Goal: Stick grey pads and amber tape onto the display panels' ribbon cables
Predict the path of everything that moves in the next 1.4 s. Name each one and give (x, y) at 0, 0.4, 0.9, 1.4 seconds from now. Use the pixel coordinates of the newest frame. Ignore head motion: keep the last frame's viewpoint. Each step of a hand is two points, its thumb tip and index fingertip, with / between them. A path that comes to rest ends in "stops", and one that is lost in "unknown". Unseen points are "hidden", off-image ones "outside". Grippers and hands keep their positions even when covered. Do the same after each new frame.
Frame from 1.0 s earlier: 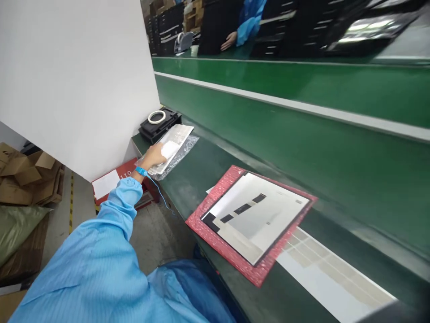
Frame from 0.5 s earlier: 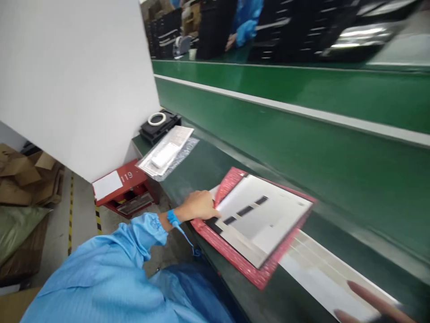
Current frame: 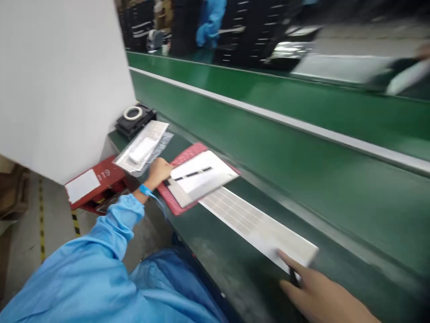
display panel on red bubble wrap: (198, 177) (194, 159) stops
black tweezers: (293, 274) outside hidden hidden
left hand: (179, 169)/(172, 171) (216, 181)/(216, 175) outside outside
right hand: (293, 284)/(285, 258) (375, 304)/(370, 280) unknown

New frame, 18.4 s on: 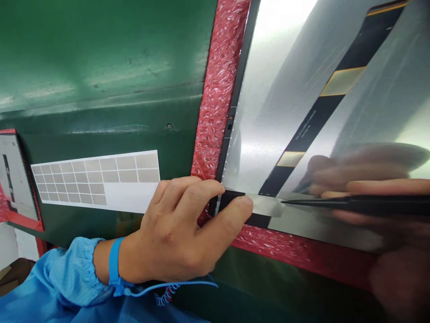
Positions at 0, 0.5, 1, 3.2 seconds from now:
small grey pad: (265, 205) (261, 206) (247, 202) hidden
left hand: (226, 218)/(245, 202) (220, 218)/(243, 203) (245, 246)/(253, 203) (30, 221)/(45, 205)

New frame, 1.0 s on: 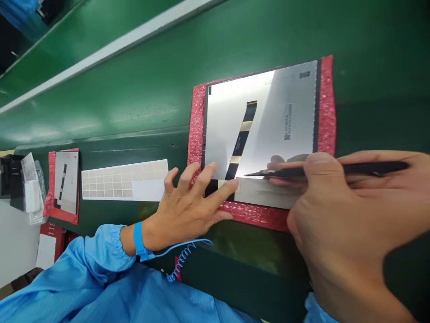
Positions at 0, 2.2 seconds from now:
black tweezers: (322, 170) (334, 191)
left hand: (229, 214)/(230, 185) (100, 190)/(105, 184)
right hand: (307, 157)/(328, 162) (342, 181)/(374, 189)

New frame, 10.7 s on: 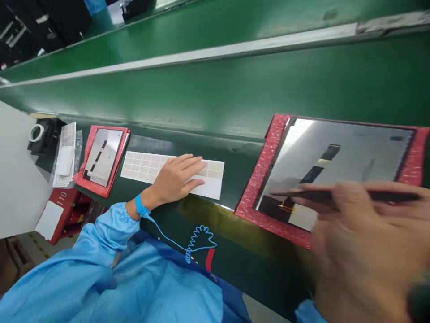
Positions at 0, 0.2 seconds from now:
left hand: (204, 182)/(206, 166) (219, 186)/(222, 169)

